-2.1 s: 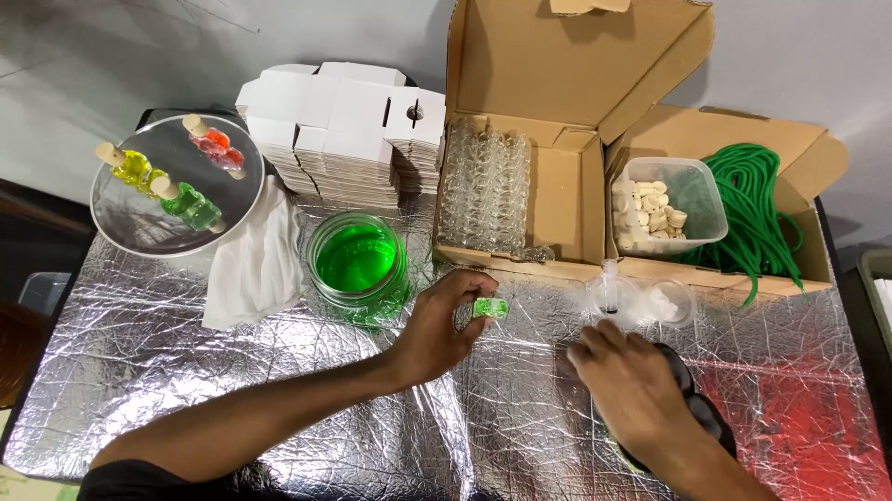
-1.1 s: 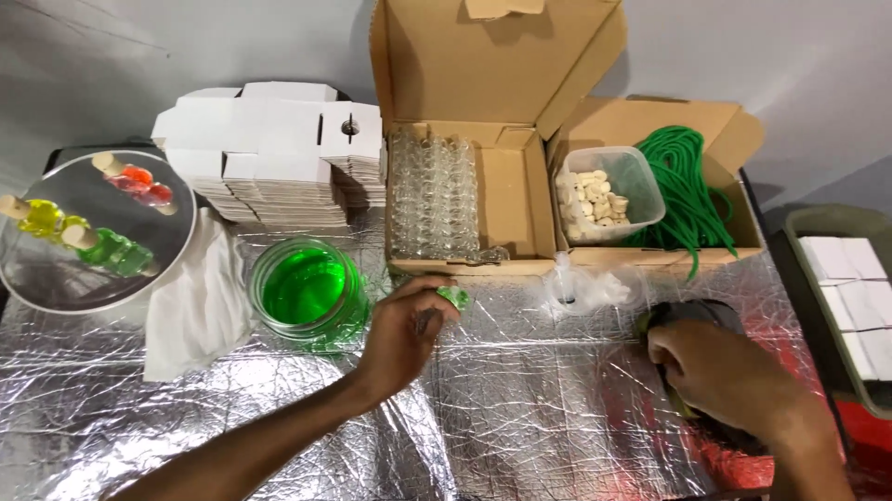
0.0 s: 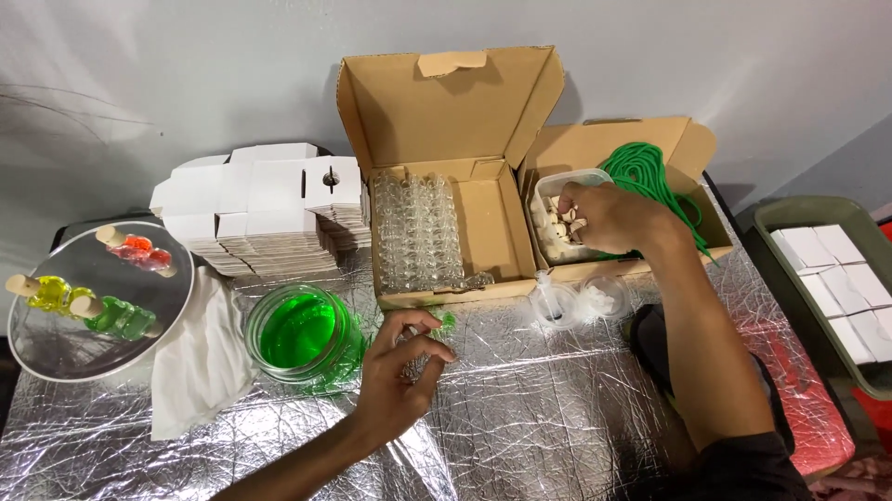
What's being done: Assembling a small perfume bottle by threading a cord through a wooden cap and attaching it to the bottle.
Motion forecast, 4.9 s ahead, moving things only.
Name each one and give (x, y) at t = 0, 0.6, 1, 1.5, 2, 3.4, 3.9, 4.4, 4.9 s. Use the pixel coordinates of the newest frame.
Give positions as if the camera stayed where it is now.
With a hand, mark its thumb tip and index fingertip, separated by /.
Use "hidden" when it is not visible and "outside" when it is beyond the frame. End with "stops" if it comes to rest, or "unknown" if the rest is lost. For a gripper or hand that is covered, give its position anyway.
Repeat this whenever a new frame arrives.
wooden bottle cap: hidden hidden (592, 195) (585, 187) (573, 216) hidden hidden hidden hidden
left hand: (441, 358)/(450, 359) (448, 358)/(452, 356) (445, 358)/(452, 358) (445, 358)/(453, 357) (459, 360)/(459, 337) (483, 394)/(492, 394) (489, 393)/(494, 381) stops
right hand: (589, 233)/(565, 215) (586, 209)/(583, 204) (596, 188)/(576, 201) (582, 194)/(586, 211) (578, 218)/(561, 204) (599, 200)/(576, 208) (582, 201)/(609, 234) (585, 233)/(594, 225) (589, 239)/(594, 239)

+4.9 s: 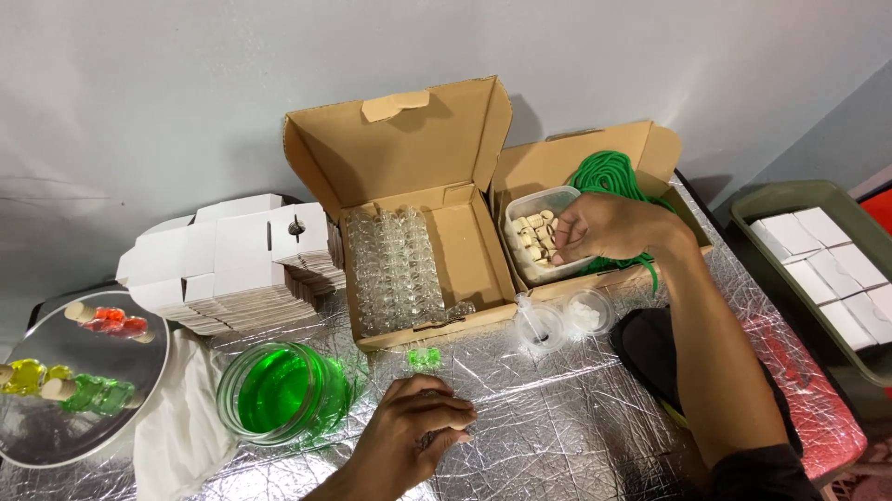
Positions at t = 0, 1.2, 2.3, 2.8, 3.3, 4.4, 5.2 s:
wooden bottle cap: hidden (449, 404) (448, 414) (441, 407) (441, 410) hidden (467, 408)
green cord: hidden hidden (642, 141) (721, 137) (555, 388) (497, 346) (504, 336)
left hand: (472, 439)/(476, 422) (464, 416)/(462, 395) (465, 431)/(469, 403) (459, 425)/(451, 399) (453, 429)/(452, 394) (444, 419)/(446, 397) (435, 407)/(431, 399)
right hand: (558, 260)/(564, 260) (540, 290)/(535, 306) (657, 123)/(653, 118) (790, 134)/(790, 92) (559, 405)/(545, 390) (453, 413)/(450, 411) (478, 400)/(477, 403)

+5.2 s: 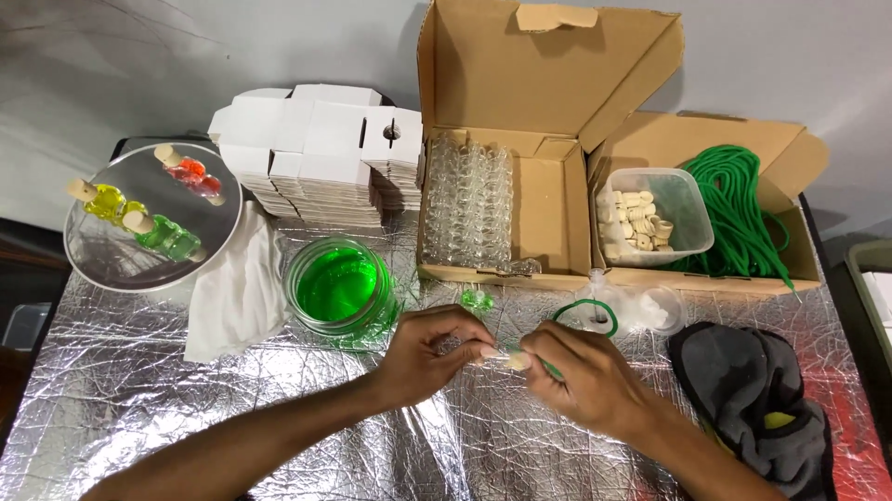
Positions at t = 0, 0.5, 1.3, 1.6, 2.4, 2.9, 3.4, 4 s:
wooden bottle cap: (519, 362) (585, 367) (509, 355) hidden hidden hidden hidden hidden
green cord: (578, 305) (559, 331) (584, 307) (578, 307) (602, 320) (598, 351) (553, 387) (541, 380)
left hand: (493, 351)/(493, 342) (512, 451)/(541, 416) (507, 382)/(519, 352) (500, 371)/(512, 344) (457, 367)/(475, 368) (503, 391)/(497, 388) (478, 357)/(476, 368) (483, 350)/(479, 363)
right hand: (532, 358)/(530, 360) (571, 342)/(592, 367) (512, 372)/(503, 343) (522, 372)/(499, 344) (532, 366)/(529, 341) (502, 392)/(510, 373) (513, 373)/(502, 359) (510, 369)/(502, 345)

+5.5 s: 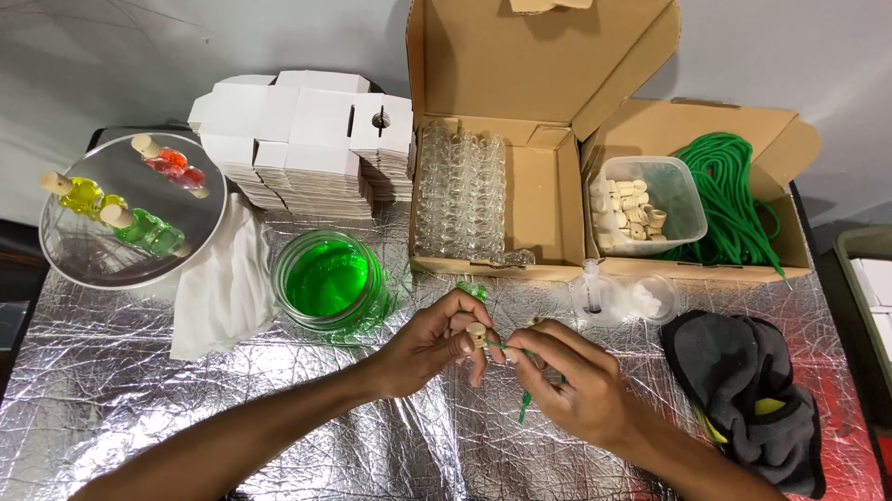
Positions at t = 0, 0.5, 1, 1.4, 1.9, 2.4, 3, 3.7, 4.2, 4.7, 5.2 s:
wooden bottle cap: (475, 334) (479, 337) (491, 344) (490, 345) (491, 345) (493, 342) (492, 330) (492, 332) (496, 328) (495, 342) (492, 335)
green cord: (530, 376) (533, 370) (534, 369) (535, 369) (538, 371) (532, 386) (530, 375) (522, 381) (519, 380) (502, 377) (515, 362)
left hand: (476, 339)/(489, 333) (481, 345)/(494, 339) (482, 346)/(488, 361) (483, 348)/(495, 362) (484, 349)/(494, 361) (484, 343)/(498, 358) (482, 336)/(494, 338) (481, 336)/(493, 346) (485, 337)/(503, 315) (492, 360)/(504, 325) (494, 351)/(498, 322)
right hand: (514, 354)/(512, 341) (514, 352)/(508, 345) (514, 356)/(509, 344) (513, 359)/(509, 349) (515, 360)/(512, 350) (525, 352)/(511, 340) (528, 359)/(511, 320) (523, 344)/(508, 332) (514, 340)/(509, 348) (511, 348)/(500, 331) (524, 339)/(521, 324)

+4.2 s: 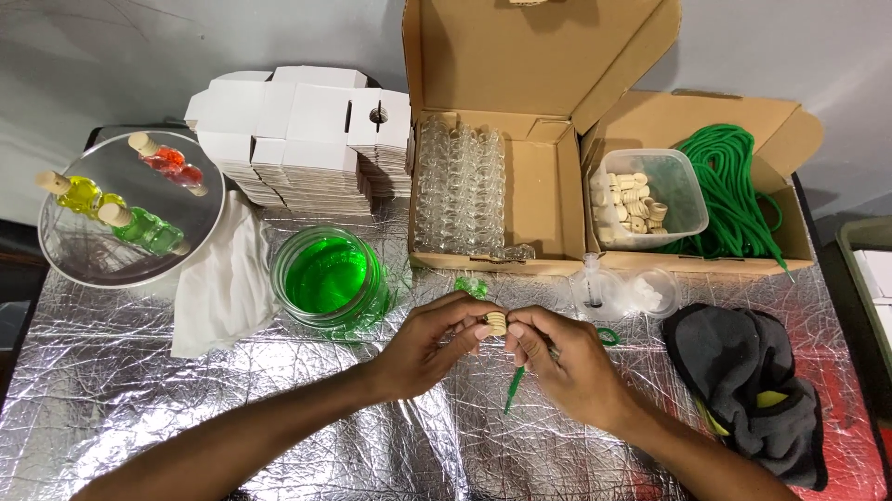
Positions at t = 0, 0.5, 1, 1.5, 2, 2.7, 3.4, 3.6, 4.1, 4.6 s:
wooden bottle cap: (495, 324) (494, 338) (491, 331) (488, 337) (489, 347) (499, 359) (488, 339) (482, 335) (484, 361) (485, 345)
green cord: (519, 376) (501, 373) (513, 358) (509, 358) (507, 362) (502, 366) (501, 324) (489, 322) (502, 345) (500, 343)
left hand: (484, 333)/(501, 310) (491, 356)/(503, 321) (493, 347)/(496, 318) (494, 353)/(496, 333) (499, 372)/(490, 345) (502, 374)/(506, 355) (485, 345)/(494, 331) (476, 337)/(487, 336) (486, 356)/(490, 362) (476, 349)/(493, 340)
right hand: (513, 336)/(508, 344) (510, 344)/(499, 327) (523, 334)/(520, 319) (522, 357)/(505, 339) (529, 353)/(519, 353) (542, 362)/(531, 376) (621, 329)/(644, 349) (571, 365)/(598, 375) (539, 338)/(513, 345) (586, 373)/(572, 378)

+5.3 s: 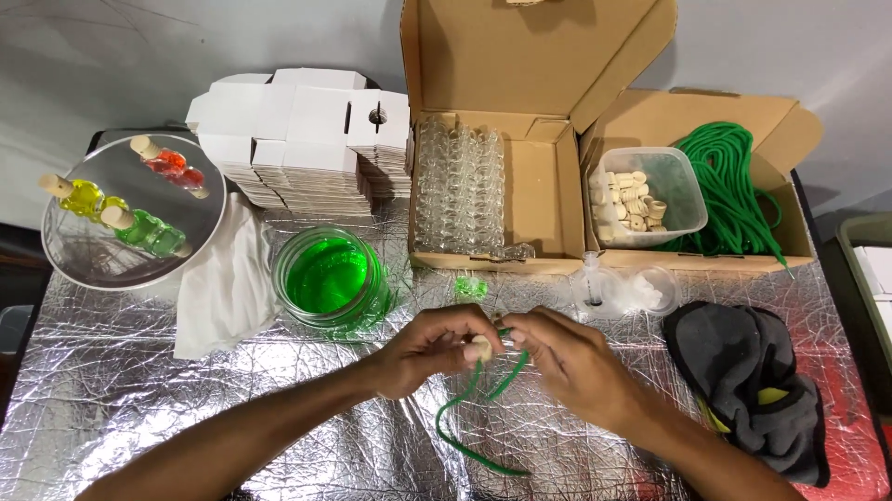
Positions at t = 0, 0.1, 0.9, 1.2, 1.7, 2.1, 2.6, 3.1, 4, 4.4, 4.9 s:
right hand: (532, 351)/(505, 325) (534, 336)/(516, 323) (502, 370)/(502, 358) (518, 354)/(507, 352) (475, 418)/(485, 377) (478, 408)/(476, 393) (534, 358)/(506, 318) (503, 367)/(496, 368) (522, 349)/(503, 355) (523, 354)/(510, 348) (519, 363)/(510, 379)

